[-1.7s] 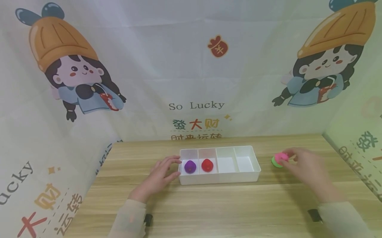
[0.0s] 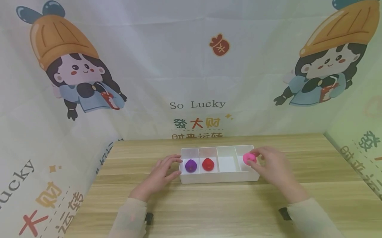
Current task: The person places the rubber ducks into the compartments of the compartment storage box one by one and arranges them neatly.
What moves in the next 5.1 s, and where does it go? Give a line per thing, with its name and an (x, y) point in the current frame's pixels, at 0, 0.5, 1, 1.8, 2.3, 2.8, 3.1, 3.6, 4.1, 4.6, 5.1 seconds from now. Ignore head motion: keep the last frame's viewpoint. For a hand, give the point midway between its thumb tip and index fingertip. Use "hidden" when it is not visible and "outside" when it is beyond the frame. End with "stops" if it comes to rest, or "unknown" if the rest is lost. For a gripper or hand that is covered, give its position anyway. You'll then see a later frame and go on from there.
pink rubber duck: (249, 159) (242, 159) (235, 159) (227, 161) (226, 164) stops
right hand: (241, 156) (234, 156) (227, 156) (218, 158) (217, 161) (217, 161) (215, 159) (221, 153) (228, 153) (237, 152) (247, 148)

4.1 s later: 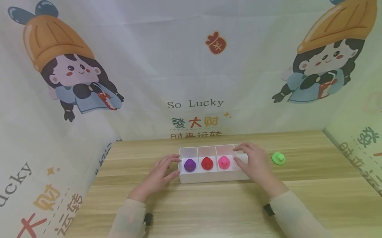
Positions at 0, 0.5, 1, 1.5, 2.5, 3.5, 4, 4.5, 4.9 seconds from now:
right hand: (226, 152) (236, 150) (246, 147) (258, 150) (268, 155) (269, 154) (268, 154) (266, 153) (264, 152)

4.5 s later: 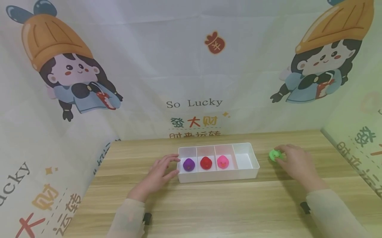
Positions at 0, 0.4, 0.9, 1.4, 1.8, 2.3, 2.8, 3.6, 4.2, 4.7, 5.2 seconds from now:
green rubber duck: (275, 155) (273, 154) (269, 154) (266, 152) (263, 152) (257, 152) (251, 154) (247, 155) (243, 158) (242, 161) (242, 162)
right hand: (265, 152) (262, 152) (259, 151) (257, 150) (254, 149) (249, 150) (243, 151) (238, 153) (235, 156) stops

